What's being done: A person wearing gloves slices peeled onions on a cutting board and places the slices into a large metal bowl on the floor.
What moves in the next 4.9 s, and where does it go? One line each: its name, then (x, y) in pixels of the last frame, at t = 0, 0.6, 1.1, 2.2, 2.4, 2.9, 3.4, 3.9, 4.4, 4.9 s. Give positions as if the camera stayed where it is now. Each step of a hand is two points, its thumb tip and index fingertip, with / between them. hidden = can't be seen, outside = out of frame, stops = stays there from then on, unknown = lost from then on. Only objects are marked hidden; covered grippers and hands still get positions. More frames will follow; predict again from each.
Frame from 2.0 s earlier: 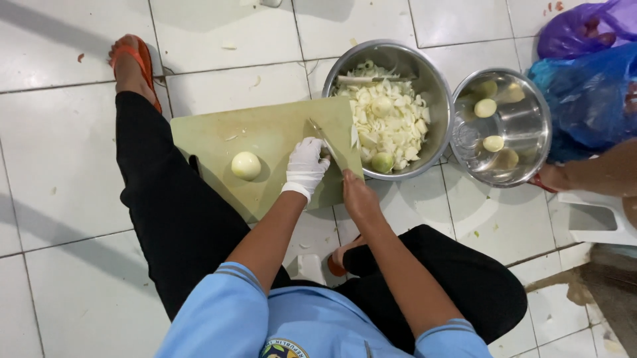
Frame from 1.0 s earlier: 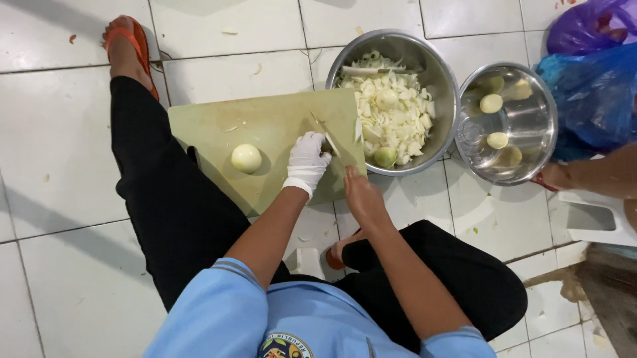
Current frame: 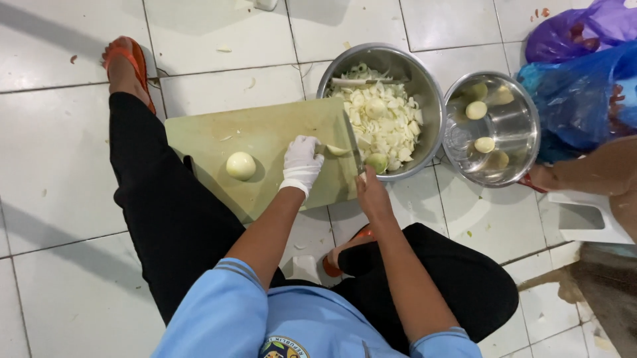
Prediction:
kitchen knife: (355, 149) (345, 154) (339, 156) (347, 144) (345, 143) (343, 148) (343, 146) stops
cut onion half: (320, 148) (322, 147) (325, 148) (329, 140) (325, 139) stops
left hand: (318, 157)/(319, 148) (321, 158)/(322, 152) (326, 155)/(325, 153) (334, 150)/(332, 146) (331, 150)/(328, 145) stops
right hand: (359, 176)/(364, 169) (351, 182)/(356, 172) (347, 185)/(344, 177) (351, 170)/(350, 165) (350, 172)/(348, 163) (350, 177)/(347, 174) (351, 178)/(350, 165) (352, 173)/(349, 171) (355, 154)/(346, 166) (348, 174)/(351, 174)

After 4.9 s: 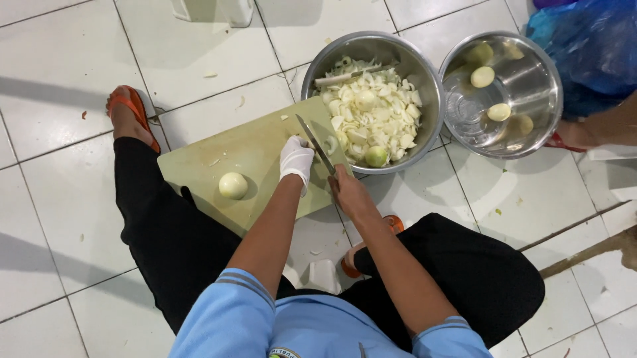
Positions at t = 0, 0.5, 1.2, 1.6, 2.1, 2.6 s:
kitchen knife: (318, 149) (318, 148) (319, 149) (324, 164) (356, 149) (385, 144)
pale green cutting board: (256, 164) (256, 164) (256, 164) (264, 168) (261, 161) (283, 148)
left hand: (312, 151)/(309, 146) (312, 150)/(309, 146) (312, 148)/(308, 143) (297, 140)/(291, 113) (330, 207)/(335, 169) (302, 207)/(298, 173)
right hand: (332, 178)/(335, 176) (334, 179)/(337, 176) (336, 173)/(333, 174) (345, 194)/(346, 187) (354, 173)/(366, 162) (384, 167)/(393, 156)

